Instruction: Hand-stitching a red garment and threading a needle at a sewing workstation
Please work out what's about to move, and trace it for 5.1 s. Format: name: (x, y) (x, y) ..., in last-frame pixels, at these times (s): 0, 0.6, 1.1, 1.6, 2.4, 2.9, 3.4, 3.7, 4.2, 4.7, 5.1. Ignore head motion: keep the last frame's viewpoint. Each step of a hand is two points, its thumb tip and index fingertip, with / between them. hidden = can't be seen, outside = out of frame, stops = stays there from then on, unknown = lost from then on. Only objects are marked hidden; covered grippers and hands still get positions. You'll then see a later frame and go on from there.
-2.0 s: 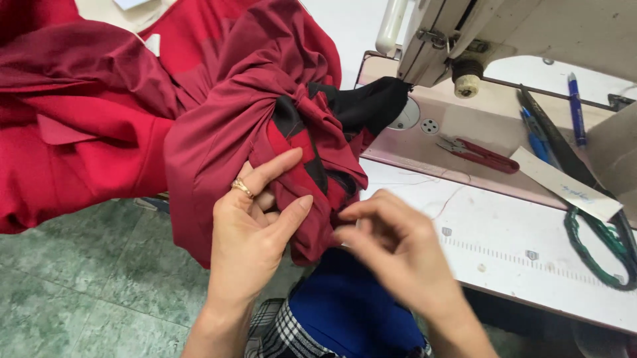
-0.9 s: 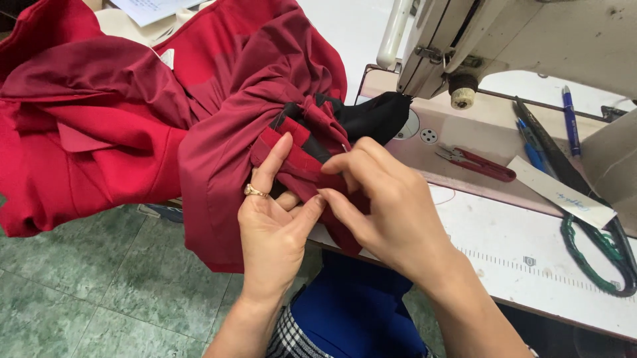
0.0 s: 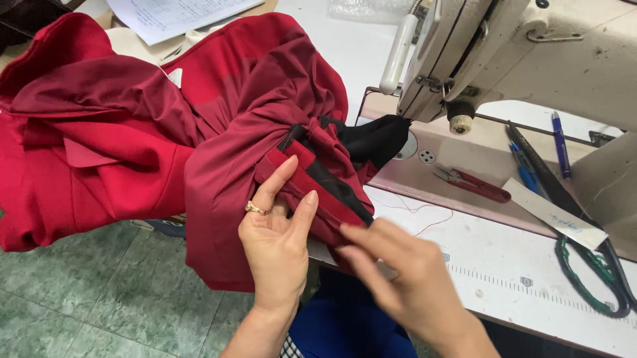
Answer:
sewing needle with red thread: hidden hidden (324, 199) (325, 200) (326, 201) (321, 196) hidden hidden hidden hidden (397, 289)
left hand: (315, 194)/(293, 158) (314, 196)/(296, 165) (313, 193)/(298, 164) (314, 194)/(298, 166) (315, 194)/(300, 167) (321, 198)/(308, 170) (317, 193)/(300, 167) (318, 193)/(300, 167) stops
right hand: (349, 248)/(344, 223) (341, 212)/(337, 217) (330, 211)/(328, 213) (331, 209)/(329, 211) (332, 208)/(330, 206) (327, 204)/(331, 195) (439, 203)/(440, 209) outside/(628, 247) (346, 215)/(349, 207) (382, 225)/(391, 248) (409, 319)/(416, 333)

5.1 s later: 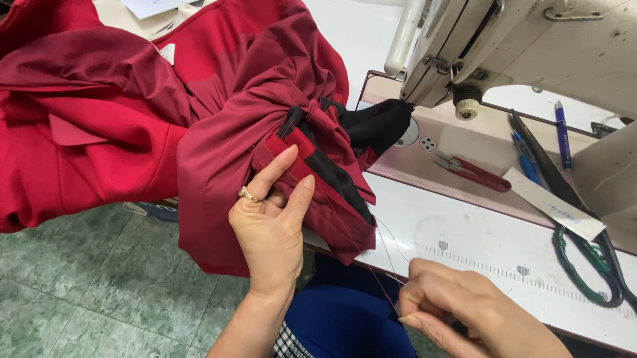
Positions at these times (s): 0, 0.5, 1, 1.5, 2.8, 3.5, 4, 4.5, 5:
sewing needle with red thread: (396, 279) (381, 255) (365, 230) (348, 203) (337, 195) (336, 195) (335, 193) (330, 183) (376, 178)
left hand: (314, 180)/(294, 151) (318, 181)/(292, 149) (320, 188)/(291, 146) (315, 194)/(293, 148) (324, 190)/(293, 151) (325, 190)/(295, 151) (325, 189)/(296, 150) (330, 195)/(305, 155) (319, 190)/(300, 153)
right hand: (408, 310)/(414, 323) (497, 240)/(485, 250) (363, 212)/(366, 188) (350, 216)/(336, 218) (346, 205)/(338, 203) (346, 204)/(339, 202) (343, 204)/(338, 203) (341, 183)/(342, 189) (528, 166)/(529, 171)

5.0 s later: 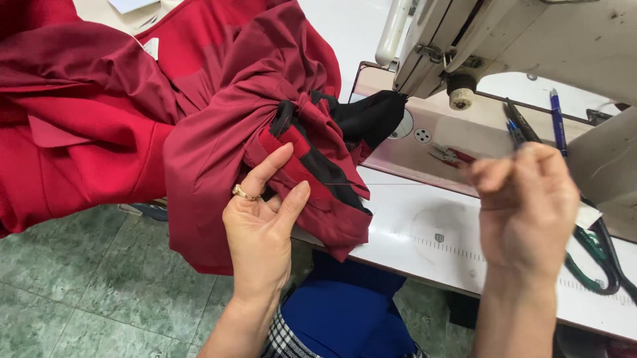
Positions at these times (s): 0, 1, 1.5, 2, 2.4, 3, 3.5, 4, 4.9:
sewing needle with red thread: (367, 171) (448, 158) (490, 174) (410, 186) (328, 198) (327, 198) (326, 197) (327, 200) hidden
left hand: (309, 185)/(288, 147) (307, 187)/(287, 149) (309, 186)/(286, 148) (324, 194)/(284, 144) (312, 191)/(287, 146) (314, 190)/(283, 147) (318, 190)/(283, 146) (315, 190)/(281, 147) (310, 188)/(275, 145)
right hand: (521, 155)/(522, 160) (454, 165)/(454, 170) (508, 171)/(506, 175) (410, 198)/(414, 169) (337, 210)/(331, 212) (338, 212)/(327, 211) (336, 210)/(326, 211) (337, 213)/(327, 209) (370, 197)/(367, 199)

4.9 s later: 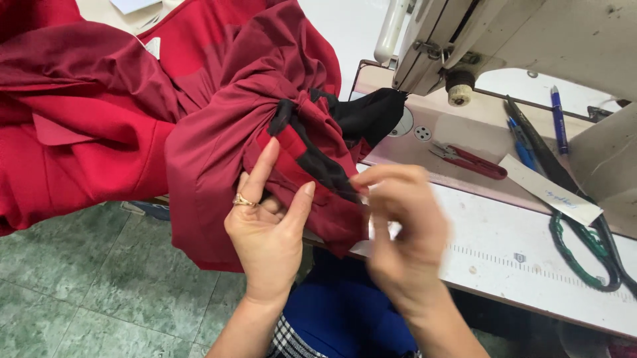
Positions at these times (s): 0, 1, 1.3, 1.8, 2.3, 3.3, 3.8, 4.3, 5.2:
left hand: (313, 185)/(278, 142) (317, 188)/(278, 142) (317, 190)/(275, 143) (317, 189)/(279, 145) (322, 190)/(299, 157) (321, 193)/(297, 158) (322, 194)/(297, 158) (319, 196)/(299, 158) (324, 200)/(305, 164)
right hand: (372, 192)/(369, 194) (364, 201)/(358, 193) (336, 198)/(339, 202) (389, 253)/(394, 270) (478, 205)/(463, 206) (345, 215)/(336, 209) (347, 214)/(336, 208) (344, 212)/(333, 208) (335, 208)/(340, 192)

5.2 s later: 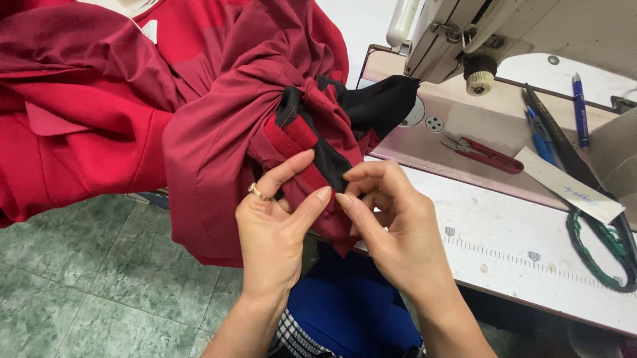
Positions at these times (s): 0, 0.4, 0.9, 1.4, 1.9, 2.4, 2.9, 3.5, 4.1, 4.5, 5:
sewing needle with red thread: (334, 191) hidden hidden hidden hidden hidden (349, 197) (341, 197) stops
right hand: (341, 199)/(347, 183) (396, 176)/(390, 182) (546, 166)/(539, 183) (492, 174)/(488, 159) (366, 190)/(372, 196) (458, 177)/(447, 159) (358, 203)/(351, 207) (350, 210)/(341, 209) stops

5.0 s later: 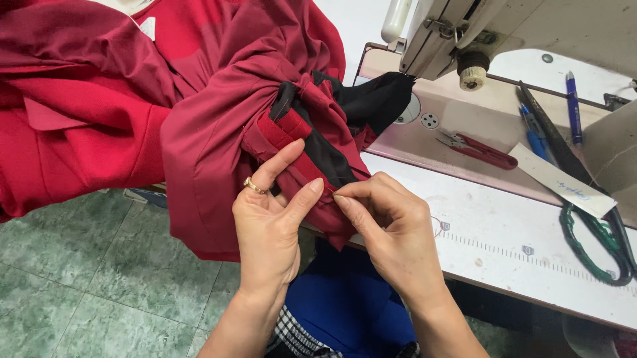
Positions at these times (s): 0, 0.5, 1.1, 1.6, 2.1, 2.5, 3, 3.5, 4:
sewing needle with red thread: (331, 193) hidden hidden hidden hidden hidden (458, 168) (340, 191) (336, 193)
left hand: (324, 182)/(299, 143) (321, 185)/(296, 144) (314, 178)/(282, 136) (317, 180)/(284, 138) (318, 183)/(286, 142) (319, 183)/(291, 145) stops
right hand: (340, 199)/(336, 203) (339, 188)/(334, 182) outside/(631, 200) (362, 196)/(356, 184) (357, 200)/(359, 205) (382, 257)/(383, 267) (447, 202)/(427, 175) (347, 200)/(344, 209) (343, 203)/(337, 205)

